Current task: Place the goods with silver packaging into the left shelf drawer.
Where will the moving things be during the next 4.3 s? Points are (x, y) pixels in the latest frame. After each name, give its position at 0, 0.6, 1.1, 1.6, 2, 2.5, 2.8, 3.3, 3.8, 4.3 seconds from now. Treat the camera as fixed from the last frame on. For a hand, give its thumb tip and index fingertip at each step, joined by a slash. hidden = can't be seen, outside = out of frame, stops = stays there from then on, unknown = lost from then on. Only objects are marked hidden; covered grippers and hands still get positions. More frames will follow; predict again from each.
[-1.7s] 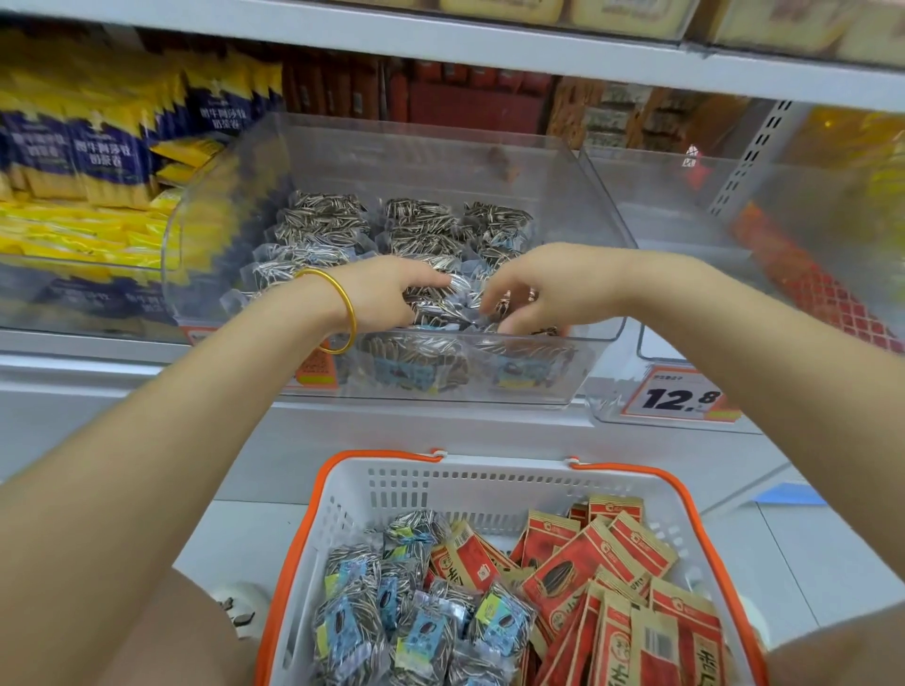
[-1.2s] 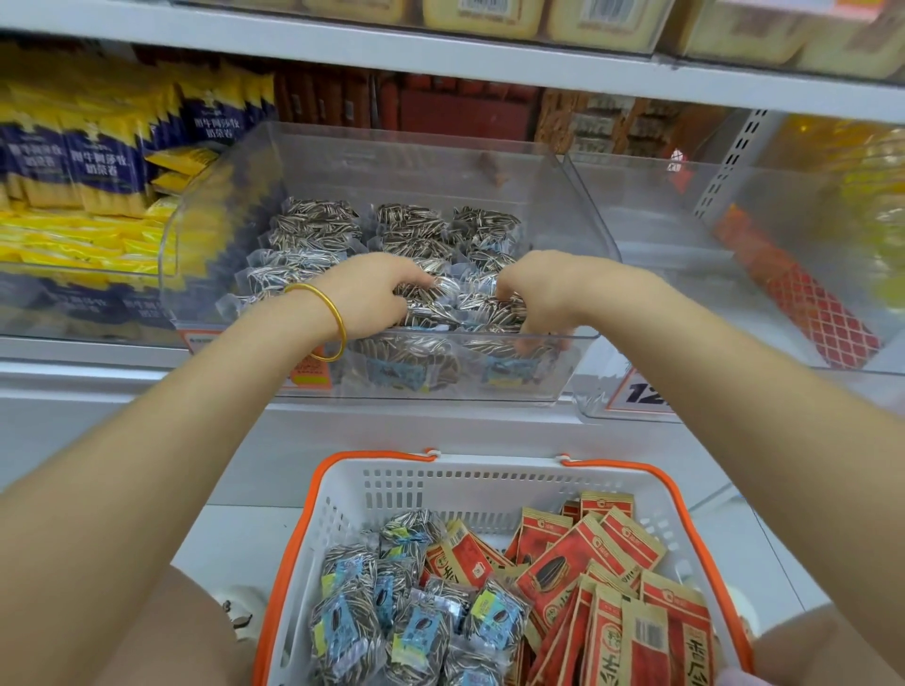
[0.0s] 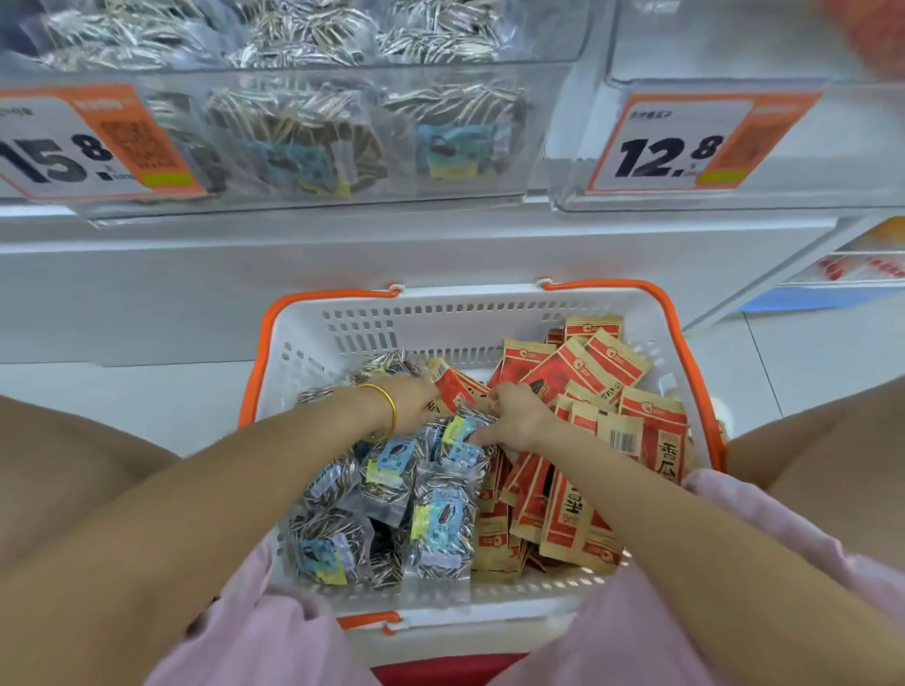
silver sunflower seed packet with blue label: (461, 441) (501, 391) (485, 370) (451, 338) hidden outside outside outside outside outside
silver sunflower seed packet with blue label: (428, 433) (427, 385) (421, 378) (380, 341) (120, 256) outside hidden hidden hidden hidden
left hand: (433, 412)/(437, 399) (421, 362)/(428, 354) (413, 324)/(421, 328) (412, 227)/(441, 278) outside/(312, 148) outside outside outside outside outside
right hand: (468, 439)/(490, 408) (497, 378)/(500, 337) (477, 340)/(471, 313) (461, 269)/(410, 302) (324, 145)/(275, 171) outside outside outside outside outside

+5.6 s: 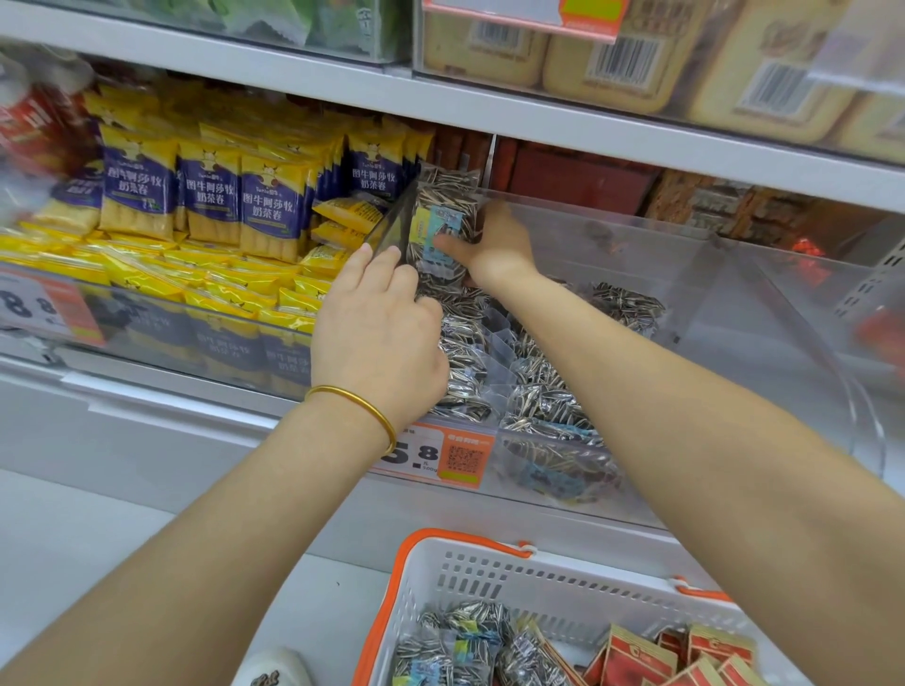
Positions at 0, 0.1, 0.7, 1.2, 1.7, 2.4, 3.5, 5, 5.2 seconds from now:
silver sunflower seed packet with blue label: (444, 229) (442, 229) (441, 211) stops
silver sunflower seed packet with blue label: (527, 661) (527, 661) (527, 661) (527, 661) (520, 681) (559, 681) (576, 577) (528, 264) (509, 243)
silver sunflower seed packet with blue label: (474, 624) (474, 624) (474, 624) (474, 624) (474, 624) (477, 645) (522, 617) hidden hidden
left hand: (431, 344)/(407, 330) (433, 339)/(412, 319) (439, 310)/(441, 305) (529, 644)/(521, 634) (416, 645)/(438, 611) (522, 637)/(524, 612) (580, 553)/(532, 559) (371, 307)/(389, 267) (372, 310)/(390, 243)
right hand: (433, 232)/(477, 214) (437, 235)/(475, 218) (504, 273)/(506, 247) (605, 679)/(592, 658) outside/(547, 676) (601, 634)/(601, 646) (645, 655)/(635, 638) (536, 249)/(554, 244) (492, 244)/(521, 226)

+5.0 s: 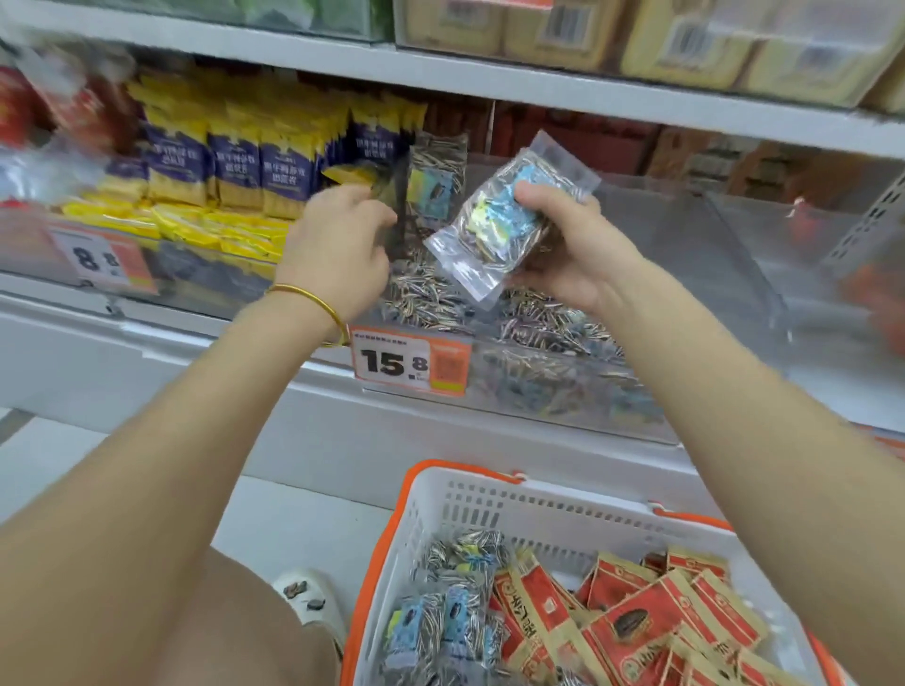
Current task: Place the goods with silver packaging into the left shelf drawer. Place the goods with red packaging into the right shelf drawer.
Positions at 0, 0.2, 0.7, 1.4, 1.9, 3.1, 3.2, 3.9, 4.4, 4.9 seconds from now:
silver sunflower seed packet with blue label: (509, 216) (489, 199) (458, 212) (447, 205) (439, 228) (421, 219) (423, 220) hidden hidden hidden
bunch of red sunflower seed packets: outside outside outside outside outside outside outside outside outside (735, 634)
left hand: (369, 248)/(385, 217) (371, 251)/(385, 197) (374, 245)/(388, 194) (372, 247)/(389, 200) (373, 248)/(388, 202) (372, 258)/(391, 218) (378, 254)/(398, 220) (606, 574)/(604, 575) (623, 615)/(631, 618) (753, 669)/(707, 571)
right hand: (501, 191)/(526, 194) (470, 194)/(501, 183) (435, 222)/(459, 172) (424, 198)/(461, 150) (423, 240)/(447, 201) (428, 247)/(477, 207) (434, 240)/(482, 199) (686, 660)/(685, 618) outside/(712, 653) (763, 593)/(795, 598)

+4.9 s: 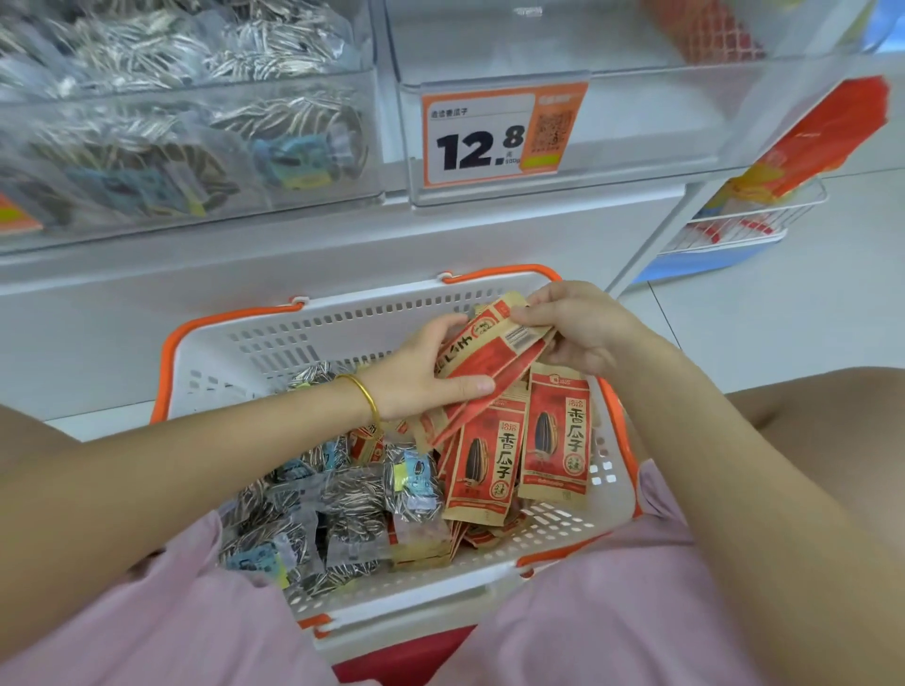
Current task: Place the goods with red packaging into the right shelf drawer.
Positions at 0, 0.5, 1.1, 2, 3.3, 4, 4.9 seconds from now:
bunch of red sunflower seed packets: (481, 361) (402, 378) (362, 389) (420, 393) outside outside outside
left hand: (494, 382)/(471, 318) (410, 335)/(414, 361) (357, 386)/(358, 365) (400, 335)/(400, 304) outside outside outside
right hand: (508, 316)/(527, 308) (495, 377)/(504, 370) (469, 375)/(467, 371) (392, 286)/(397, 299) (404, 3)/outside outside outside

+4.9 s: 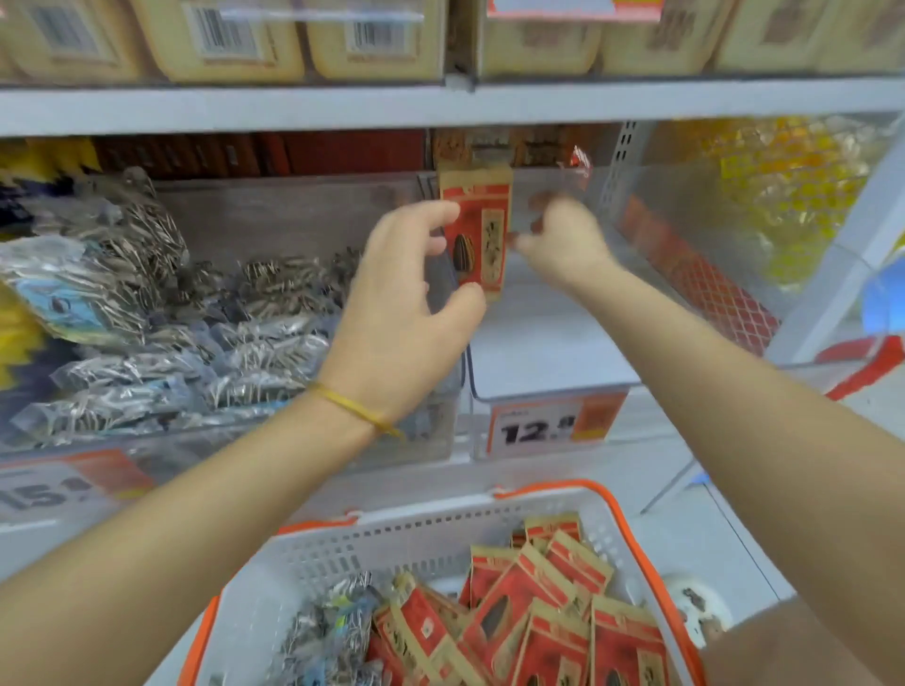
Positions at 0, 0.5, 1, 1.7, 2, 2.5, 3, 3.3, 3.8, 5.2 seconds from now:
bunch of red sunflower seed packets: (552, 653) (552, 653) outside outside outside (469, 680) (551, 251) (488, 253) (487, 246) (497, 338)
left hand: (477, 276)/(462, 201) (472, 569)/(495, 577) (458, 585)/(478, 590) (506, 683)/(463, 534) (490, 642)/(453, 551) (469, 518)/(460, 515) (488, 262)/(449, 234) (467, 301)/(452, 233) (484, 305)/(456, 234) (482, 585)/(513, 568)
right hand: (507, 229)/(527, 218) (559, 593)/(543, 559) (523, 625)/(524, 616) (463, 542)/(469, 532) (466, 506)/(474, 485) (459, 659)/(433, 571) (532, 266)/(523, 259) (468, 284)/(497, 241) (468, 297)/(472, 282) (574, 608)/(584, 538)

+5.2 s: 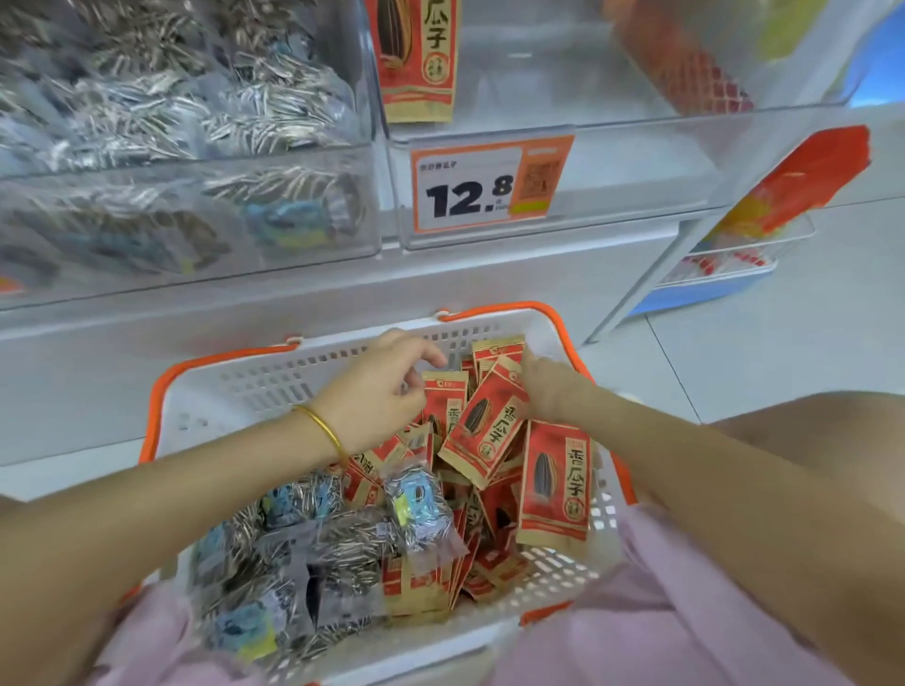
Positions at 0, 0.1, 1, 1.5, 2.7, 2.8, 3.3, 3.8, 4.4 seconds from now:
bunch of red sunflower seed packets: (488, 420) (484, 420) (466, 432) (431, 386) (424, 21) (426, 19) (424, 23) stops
left hand: (421, 379)/(450, 362) (419, 380)/(448, 364) (424, 358)/(422, 358) (453, 385)/(417, 331) (385, 9)/outside (385, 10)/outside (387, 15)/outside (407, 24)/outside (403, 12)/outside
right hand: (513, 408)/(527, 353) (506, 395)/(531, 351) (455, 289)/(466, 298) (495, 281)/(487, 323) (406, 77)/(459, 12) (404, 81)/(456, 26) (436, 69)/(432, 63) (426, 42)/(436, 49) (420, 14)/(437, 49)

